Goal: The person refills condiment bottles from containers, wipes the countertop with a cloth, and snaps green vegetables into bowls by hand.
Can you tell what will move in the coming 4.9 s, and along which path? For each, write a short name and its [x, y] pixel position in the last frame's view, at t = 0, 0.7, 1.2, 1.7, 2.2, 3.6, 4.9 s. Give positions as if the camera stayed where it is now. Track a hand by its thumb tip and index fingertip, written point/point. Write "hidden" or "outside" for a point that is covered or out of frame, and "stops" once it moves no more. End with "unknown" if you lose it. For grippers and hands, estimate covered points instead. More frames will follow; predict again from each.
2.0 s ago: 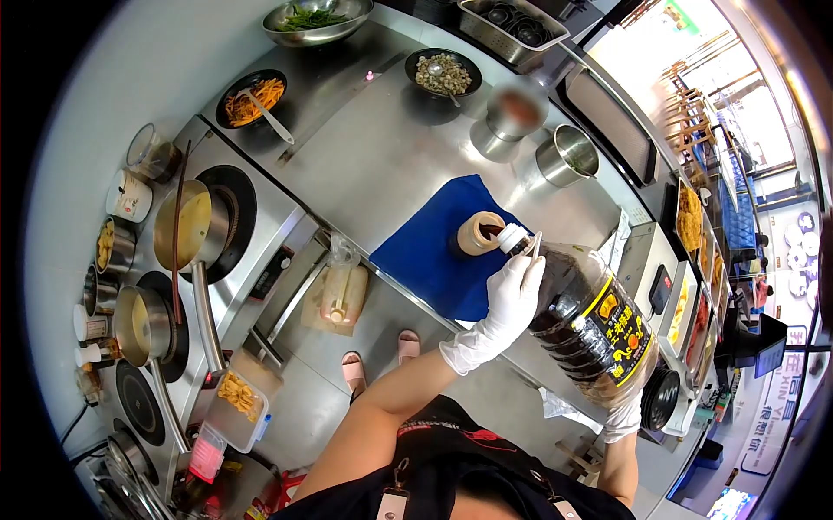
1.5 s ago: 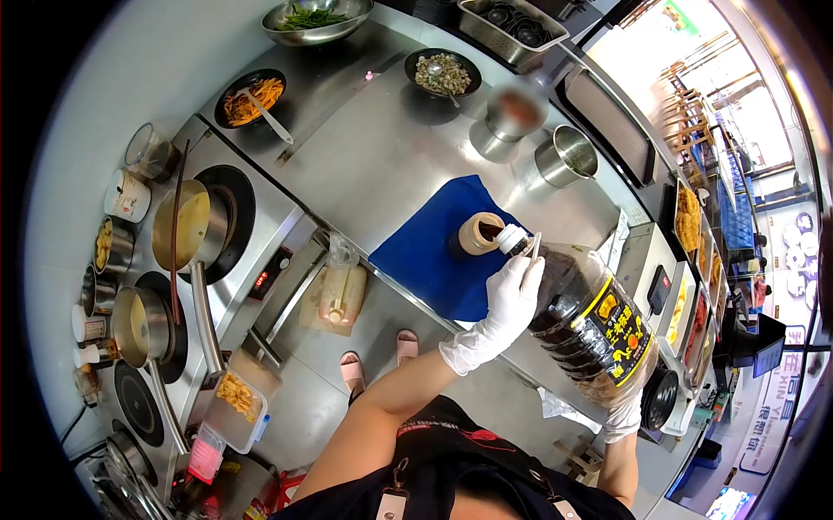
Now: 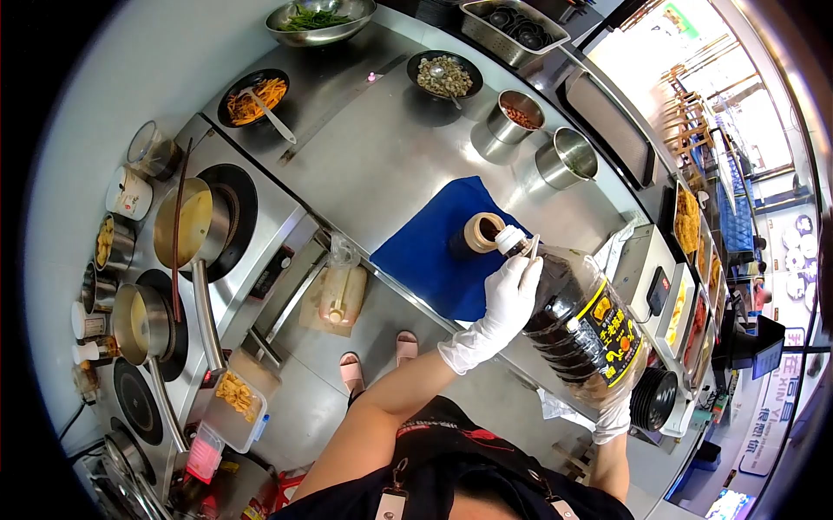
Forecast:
large soy sauce jug: [578, 318] [565, 330] [653, 377] [576, 349] [550, 356] [552, 354] [317, 354]
red jug cap: hidden hidden [657, 367] [636, 364] hidden [704, 494] [310, 365]
left hand: [536, 264]/[533, 264] [584, 274]/[580, 269] [627, 375]/[618, 374] [547, 390]/[551, 386] [545, 397]/[534, 396] [552, 391]/[540, 389] [329, 376]/[323, 373]
right hand: [621, 346]/[609, 333] [554, 347]/[547, 335] [527, 363]/[525, 362] [550, 324]/[567, 311] [597, 373]/[603, 333] [591, 358]/[584, 333] [448, 375]/[447, 364]

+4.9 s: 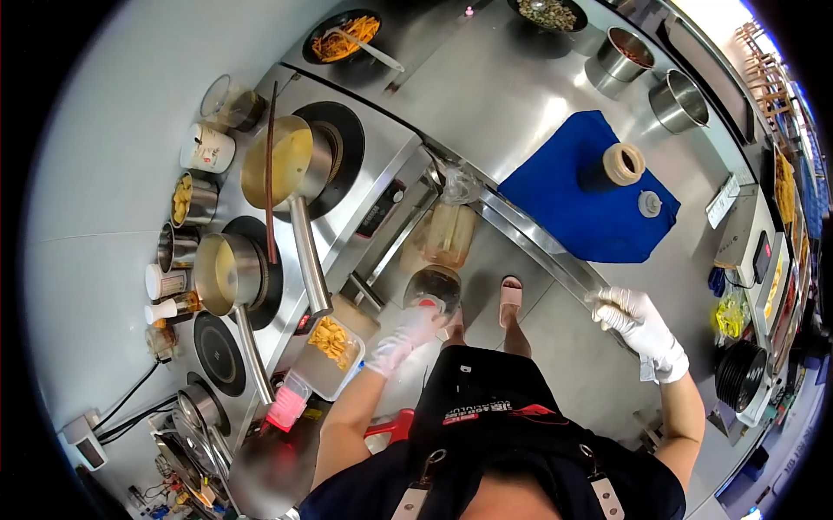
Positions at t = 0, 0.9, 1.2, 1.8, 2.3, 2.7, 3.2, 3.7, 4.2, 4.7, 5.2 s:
large soy sauce jug: [432, 294] [413, 263] [415, 259] [412, 269] stops
red jug cap: [427, 304] [403, 278] [403, 266] stops
translucent squeeze bottle: [613, 168] [613, 168] [613, 168] [613, 169] [608, 173] [606, 175] [604, 175] [605, 176] [601, 176] [634, 163] [656, 195]
squeeze bottle nozzle lid: [649, 204] [649, 204] [649, 204] [671, 173] [635, 164] [631, 160] [626, 162] [644, 154] [663, 145] [683, 136] [732, 171]
left hand: [444, 317]/[436, 315] [410, 287]/[408, 282] [427, 276]/[422, 271] [623, 203]/[596, 149] [632, 190]/[611, 150] [631, 190]/[611, 151] [629, 190]/[609, 155] [630, 190]/[611, 155] [621, 194]/[603, 157] [643, 194]/[623, 150] [637, 165]/[658, 182]
right hand: [597, 314]/[591, 302] [578, 304]/[575, 301] [646, 241]/[658, 233] [670, 191]/[684, 156] [647, 177]/[630, 152] [634, 172]/[638, 153] [633, 173]/[633, 153] [639, 174]/[632, 161] [633, 173]/[632, 155] [689, 151]/[688, 133] [745, 209]/[727, 151]

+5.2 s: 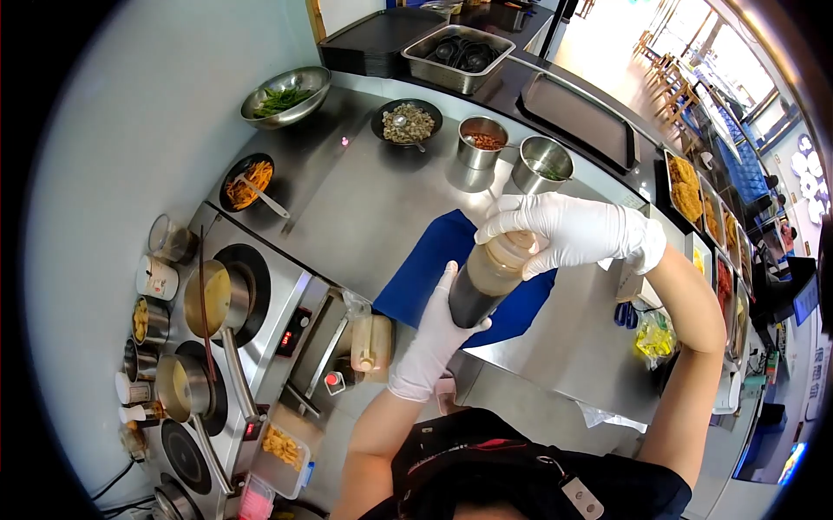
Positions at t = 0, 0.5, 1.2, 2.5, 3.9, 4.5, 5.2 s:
translucent squeeze bottle: [485, 282] [481, 297] [469, 303] [467, 304] [463, 316] [466, 311] [469, 310]
squeeze bottle nozzle lid: [513, 247] [528, 294] [499, 307] [467, 339] [453, 348] [479, 339] [479, 338]
left hand: [449, 268]/[479, 272] [448, 284]/[475, 291] [418, 299]/[447, 298] [416, 295]/[443, 300] [428, 309]/[461, 320] [414, 305]/[444, 308] [425, 303]/[450, 309]
right hand: [528, 278]/[486, 238] [535, 320]/[496, 270] [478, 321]/[497, 289] [488, 354]/[446, 307] [493, 345]/[436, 332] [463, 354]/[496, 293] [488, 365]/[478, 294]

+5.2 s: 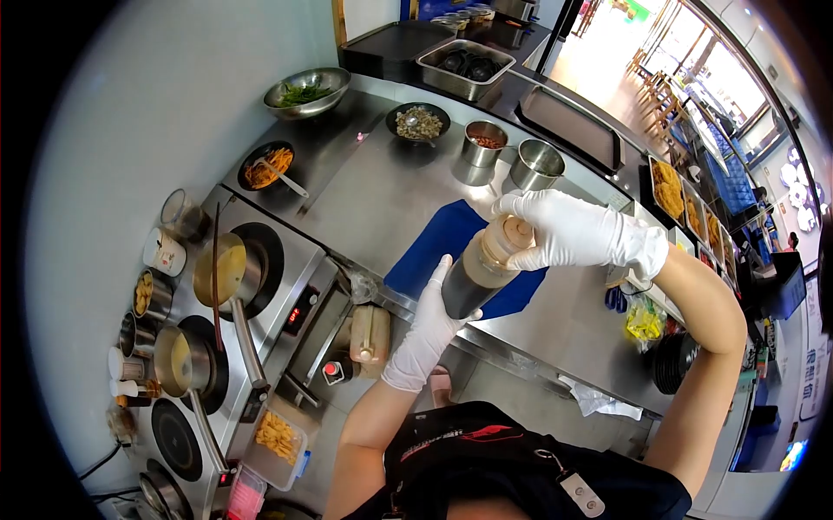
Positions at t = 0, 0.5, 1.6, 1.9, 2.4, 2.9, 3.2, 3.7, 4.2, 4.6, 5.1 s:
translucent squeeze bottle: [478, 276] [475, 273] [473, 271] [478, 273] [486, 274] [491, 278] [491, 277] [498, 283] [498, 291] [498, 286] [492, 268]
squeeze bottle nozzle lid: [509, 237] [500, 235] [492, 236] [501, 236] [518, 237] [525, 243] [522, 242] [531, 252] [534, 253] [535, 242] [527, 226]
left hand: [445, 256]/[465, 265] [439, 253]/[464, 260] [438, 253]/[463, 259] [444, 255]/[468, 261] [453, 253]/[476, 262] [460, 257]/[482, 265] [463, 257]/[481, 264] [475, 260]/[494, 267] [497, 276]/[512, 281] [488, 276]/[504, 276] [458, 254]/[480, 255]
right hand: [513, 269]/[501, 218] [507, 267]/[484, 211] [503, 261]/[480, 226] [504, 255]/[491, 220] [516, 267]/[515, 229] [529, 275]/[513, 232] [537, 279]/[510, 207] [533, 291]/[507, 240] [548, 316]/[490, 232] [524, 296]/[491, 247] [508, 266]/[489, 222]

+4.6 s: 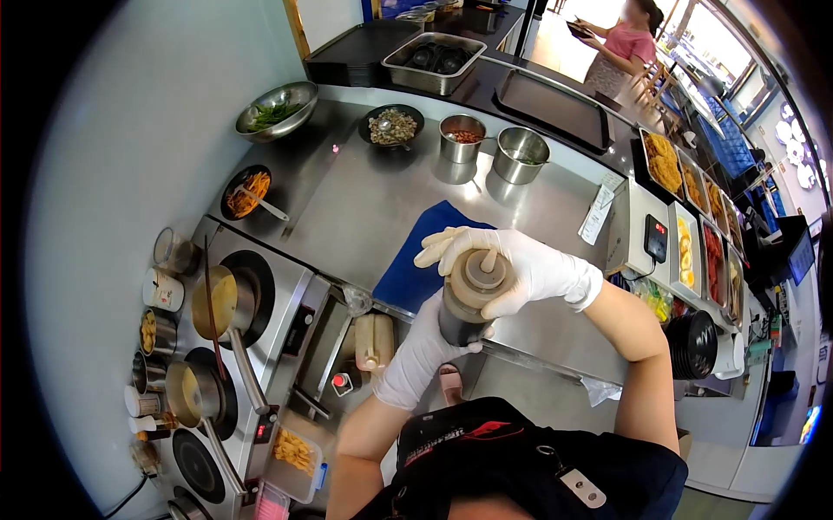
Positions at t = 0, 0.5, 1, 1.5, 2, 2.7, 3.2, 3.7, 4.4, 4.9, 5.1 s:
translucent squeeze bottle: [469, 305] [463, 286] [369, 312] [169, 401] [118, 415] [146, 406] [148, 404] hidden hidden hidden hidden
squeeze bottle nozzle lid: [483, 273] [479, 250] [337, 303] [125, 416] [102, 411] [134, 407] [135, 404] hidden hidden hidden hidden
blue cloth: [429, 263] [429, 263] [429, 263] [429, 263] [429, 263] [429, 263] [429, 263] [429, 263] [465, 262] [468, 265] [473, 263]
left hand: [464, 291]/[482, 288] [429, 271]/[455, 268] [343, 299]/[373, 291] [171, 399]/[184, 374] [181, 485]/[184, 481] [199, 483]/[200, 478] [177, 464]/[178, 459] [133, 432]/[137, 424] [426, 304]/[416, 275] [430, 309]/[414, 271] [432, 298]/[416, 268]
right hand: [484, 327]/[446, 274] [470, 290]/[444, 244] [361, 325]/[330, 282] [155, 419]/[129, 380] [115, 415]/[107, 390] [147, 414]/[138, 388] [147, 360]/[148, 358] [317, 314]/[322, 322] [517, 266]/[525, 255] [504, 277]/[517, 244] [508, 282]/[523, 256]

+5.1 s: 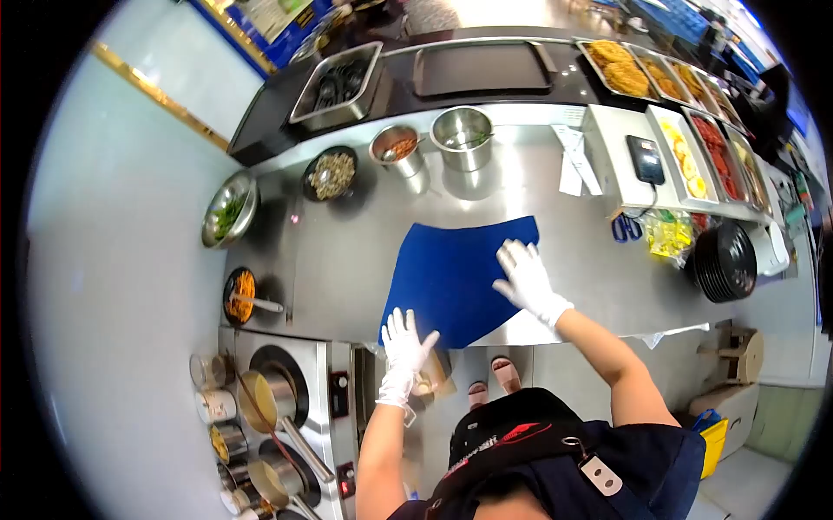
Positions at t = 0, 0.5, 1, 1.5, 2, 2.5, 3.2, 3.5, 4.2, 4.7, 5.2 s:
blue cloth: [458, 279] [465, 280] [468, 282] [468, 282] [468, 282] [468, 282] [453, 278] [444, 279] [471, 287] [530, 333] hidden
steel pot of chopped scallions: [462, 138] [462, 138] [462, 138] [486, 135] [482, 136] [447, 139] [447, 139] [447, 139] [447, 139] [447, 139] hidden
left hand: [433, 330]/[406, 308] [433, 265]/[421, 247] [436, 159]/[432, 161] [488, 154]/[492, 165] [471, 150]/[468, 154] [408, 164]/[411, 168] [331, 189]/[331, 189] [381, 197]/[367, 190] [440, 256]/[440, 227] [614, 329]/[613, 296] [671, 465]/[671, 456]
right hand: [499, 287]/[502, 254] [519, 343]/[521, 315] [576, 301]/[576, 291] [574, 238]/[571, 233] [509, 148]/[512, 140] [501, 185]/[496, 187] [515, 238]/[512, 241] [493, 258]/[501, 225] [533, 289]/[549, 257] [709, 474]/[714, 437] outside

